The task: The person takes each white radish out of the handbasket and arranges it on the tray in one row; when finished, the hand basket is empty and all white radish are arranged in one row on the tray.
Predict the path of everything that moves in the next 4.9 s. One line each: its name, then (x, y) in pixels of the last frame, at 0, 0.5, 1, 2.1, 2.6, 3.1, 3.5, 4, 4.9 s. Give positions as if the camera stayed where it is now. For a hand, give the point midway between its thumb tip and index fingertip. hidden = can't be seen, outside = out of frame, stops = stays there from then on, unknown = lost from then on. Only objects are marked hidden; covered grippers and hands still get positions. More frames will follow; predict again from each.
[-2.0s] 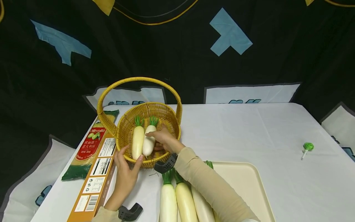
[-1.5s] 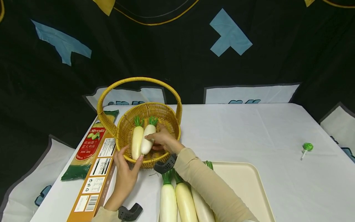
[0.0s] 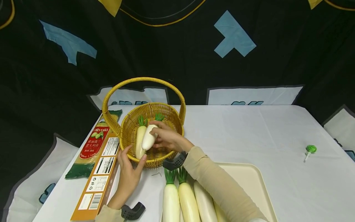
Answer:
white radish with green top: (149, 138) (160, 140) (212, 175) (241, 205) (241, 202) (246, 191) stops
right hand: (146, 127) (156, 130) (205, 166) (236, 205) (236, 199) (239, 188) (226, 173) (175, 148) (146, 128)

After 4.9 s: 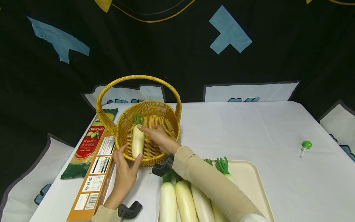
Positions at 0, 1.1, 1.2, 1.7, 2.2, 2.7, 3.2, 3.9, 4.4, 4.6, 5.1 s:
cream radish with green top: (138, 141) (138, 141) (138, 141) (139, 141) (140, 140) (141, 138) (140, 133) (174, 132) (211, 156) (234, 168) (254, 199)
right hand: (142, 127) (141, 132) (140, 132) (140, 132) (136, 128) (133, 129) (134, 124) (169, 125) (208, 150) (228, 161) (246, 193)

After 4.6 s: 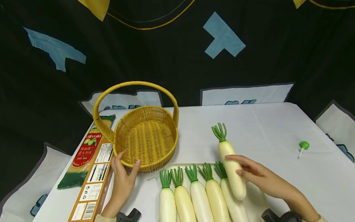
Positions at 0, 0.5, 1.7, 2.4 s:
cream radish with green top: (232, 170) (254, 201) (254, 208) (253, 206)
left hand: (129, 155) (128, 155) (128, 155) (145, 157)
right hand: (227, 163) (246, 196) (245, 209) (246, 187)

